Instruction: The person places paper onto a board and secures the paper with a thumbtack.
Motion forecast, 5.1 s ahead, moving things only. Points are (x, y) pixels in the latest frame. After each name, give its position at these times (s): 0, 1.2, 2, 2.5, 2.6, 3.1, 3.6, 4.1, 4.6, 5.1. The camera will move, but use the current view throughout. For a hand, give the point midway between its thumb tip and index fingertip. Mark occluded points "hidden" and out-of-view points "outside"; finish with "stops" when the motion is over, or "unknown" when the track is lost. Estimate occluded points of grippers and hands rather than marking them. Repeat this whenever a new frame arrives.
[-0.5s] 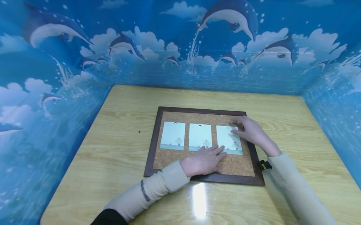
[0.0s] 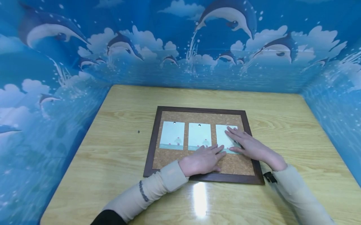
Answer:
small dark thumbtack: (139, 132) (153, 119) (163, 122) (170, 124) (178, 123) (215, 121) (230, 122) (226, 126) hidden hidden

